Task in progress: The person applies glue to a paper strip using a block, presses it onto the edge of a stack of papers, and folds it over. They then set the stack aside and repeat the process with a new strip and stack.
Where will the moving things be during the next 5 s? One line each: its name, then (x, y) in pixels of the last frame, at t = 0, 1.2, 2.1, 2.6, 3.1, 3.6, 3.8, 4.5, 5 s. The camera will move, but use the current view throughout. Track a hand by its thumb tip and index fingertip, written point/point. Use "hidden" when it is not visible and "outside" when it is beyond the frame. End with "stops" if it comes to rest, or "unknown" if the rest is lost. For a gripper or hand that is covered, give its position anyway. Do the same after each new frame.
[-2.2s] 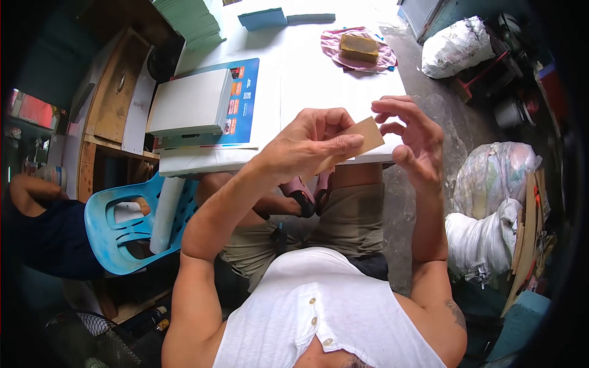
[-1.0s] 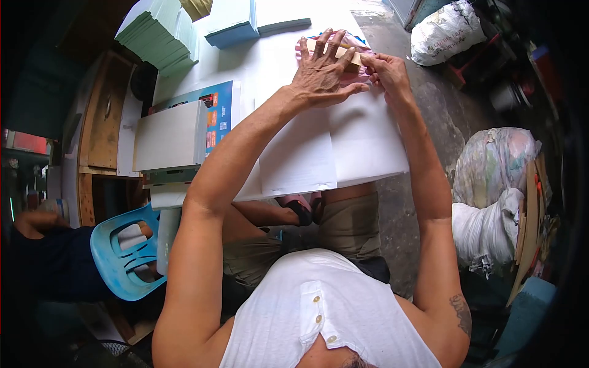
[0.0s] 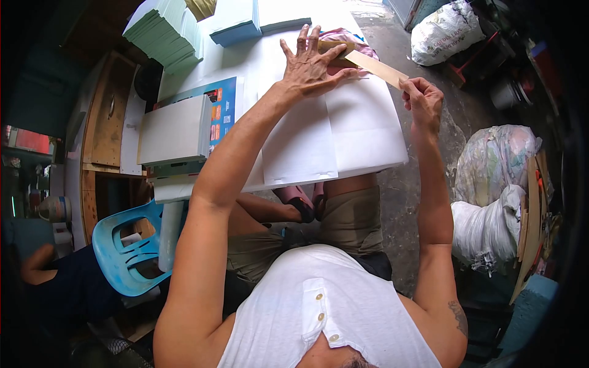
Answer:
brown paper tape strip: (375, 68) (342, 48) (364, 62) (404, 76) (369, 150) (305, 237) (306, 233) (306, 189) (304, 185)
left hand: (354, 79)/(344, 48) (333, 54)/(304, 17) (353, 84)/(355, 36) (313, 47)/(315, 22) (304, 37)/(302, 23) (309, 189)/(305, 165) (312, 185)/(307, 160) (271, 193)/(273, 192) (271, 186)/(270, 192)
right hand: (400, 79)/(401, 85) (366, 56)/(366, 62) (386, 73)/(386, 77) (432, 105)/(432, 103) (418, 170)/(421, 168) (345, 226)/(342, 222) (345, 222)/(343, 220) (348, 179)/(352, 181) (343, 175)/(348, 180)

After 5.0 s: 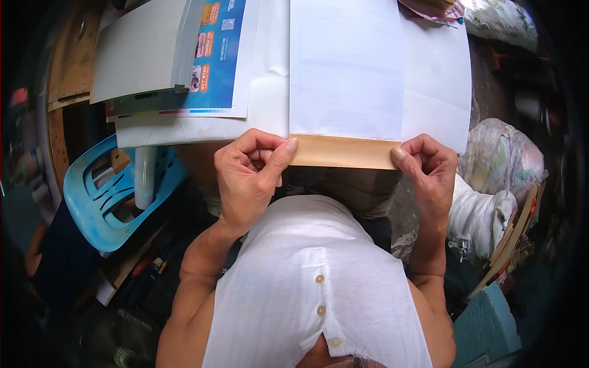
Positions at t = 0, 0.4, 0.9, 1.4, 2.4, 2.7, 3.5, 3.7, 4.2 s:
left hand: (292, 142)/(289, 149) (290, 142)/(286, 149) (289, 142)/(285, 150) (291, 142)/(288, 151) (293, 141)/(291, 150) (295, 140)/(291, 151) (293, 136)/(284, 153) (278, 139)/(259, 137) (345, 140)/(370, 58)
right hand: (397, 148)/(399, 157) (393, 148)/(396, 157) (394, 147)/(396, 157) (395, 146)/(399, 157) (399, 145)/(404, 159) (399, 144)/(403, 157) (396, 142)/(405, 161) (412, 141)/(419, 158) (351, 135)/(385, 117)

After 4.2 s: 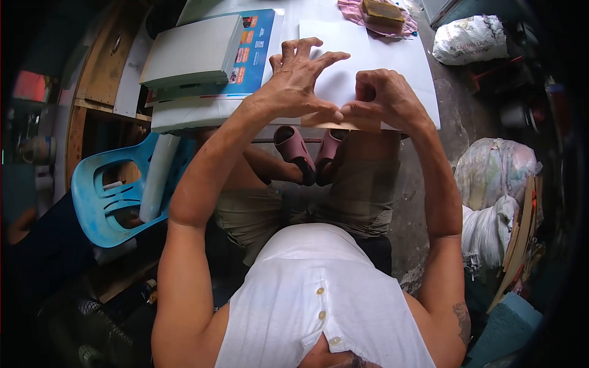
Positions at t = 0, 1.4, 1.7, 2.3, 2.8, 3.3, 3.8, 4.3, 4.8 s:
brown paper tape strip: (341, 123) (343, 120) (342, 118) (401, 135) (427, 113) outside (343, 129) (343, 125) (344, 124)
thin stapled pad of white paper: (339, 69) (339, 69) (339, 69) (356, 102) (353, 110) outside (339, 71) stops
left hand: (340, 122)/(349, 61) (304, 126)/(337, 73) (330, 61)/(333, 12) (318, 90)/(300, 54) (422, 99)/(453, 75) outside (320, 122)/(324, 116) (326, 123)/(327, 112) (319, 120)/(324, 110)
right hand: (343, 112)/(366, 102) (381, 120)/(389, 106) (414, 108)/(409, 118) (395, 142)/(408, 132) (412, 144)/(451, 119) outside (371, 126)/(373, 120) (369, 122)/(371, 111) (369, 121)/(373, 110)

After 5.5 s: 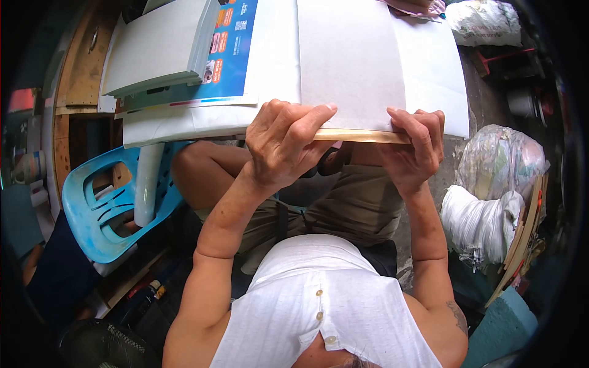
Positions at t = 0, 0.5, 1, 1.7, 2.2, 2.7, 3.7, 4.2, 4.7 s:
brown paper tape strip: (357, 135) (353, 131) (356, 125) (358, 118) stops
thin stapled pad of white paper: (350, 60) (349, 61) (352, 59) (360, 53) (365, 54) (363, 53) (355, 56) (358, 58) (360, 51)
left hand: (345, 137)/(333, 110) (318, 130)/(328, 96) (329, 125)/(331, 81) (306, 109)/(304, 96) (307, 108)/(302, 105) (306, 110)/(301, 105) (307, 112)/(303, 104) (311, 87)/(320, 72) (350, 112)/(338, 100)
right hand: (374, 133)/(391, 110) (389, 131)/(397, 105) (377, 128)/(396, 84) (406, 124)/(408, 120) (404, 116)/(409, 117) (401, 116)/(411, 115) (401, 118)/(409, 112) (408, 97)/(404, 93) (374, 113)/(380, 107)

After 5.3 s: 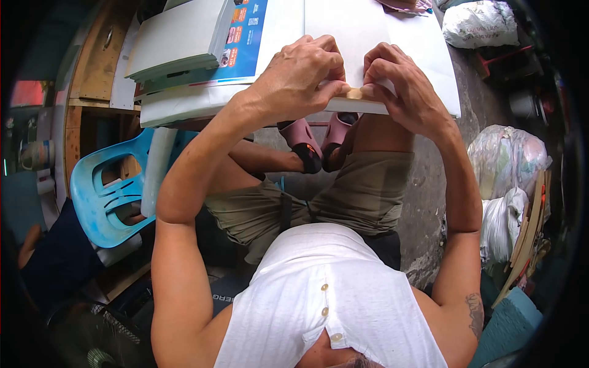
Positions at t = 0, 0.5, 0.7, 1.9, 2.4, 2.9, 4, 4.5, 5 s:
brown paper tape strip: (354, 93) (351, 94) (353, 93) (344, 92) (351, 93) (341, 91) (332, 85) (350, 93) (349, 94)
left hand: (342, 85)/(333, 79) (339, 79)/(337, 66) (336, 68)/(340, 55) (361, 126)/(378, 109) (341, 98)/(327, 61) (330, 85)/(326, 66) (299, 62)/(314, 50) (314, 73)/(318, 61) (372, 119)/(395, 110)
right hand: (367, 90)/(375, 85) (369, 85)/(373, 75) (379, 72)/(374, 46) (391, 81)/(385, 66) (348, 106)/(368, 76) (348, 88)/(366, 71) (317, 80)/(349, 49) (391, 73)/(403, 60) (397, 107)/(396, 98)

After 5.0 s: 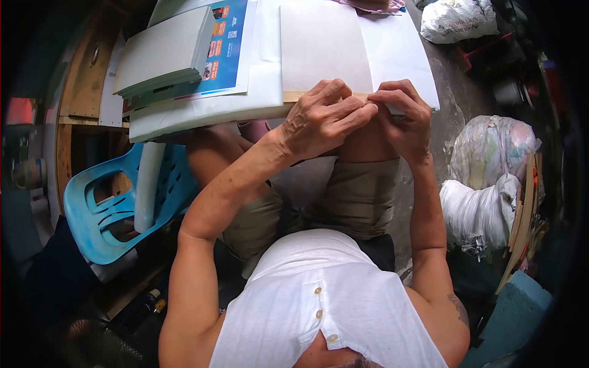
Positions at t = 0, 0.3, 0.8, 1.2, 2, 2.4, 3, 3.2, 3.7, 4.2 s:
brown paper tape strip: (327, 97) (324, 98) (327, 97) (320, 96) (306, 110) (288, 112) (190, 85) (162, 80) (112, 75) hidden
thin stapled pad of white paper: (324, 46) (322, 46) (321, 51) (319, 45) (285, 59) (293, 59) (188, 18) (98, 13) (148, 58) (144, 50)
left hand: (351, 119)/(372, 108) (360, 118)/(367, 109) (262, 112)/(266, 105) (295, 110)/(302, 97) (286, 132)/(280, 108) (350, 137)/(360, 110) (95, 13)/outside (64, 42)/(57, 29) (120, 91)/(117, 80) (106, 60)/(88, 40)
right hand: (375, 105)/(373, 96) (376, 107)/(374, 98) (374, 108)/(373, 98) (341, 122)/(330, 100) (364, 126)/(358, 113) (368, 99)/(359, 81) (324, 5)/outside outside (199, 70)/(203, 31) (248, 53)/(256, 10)

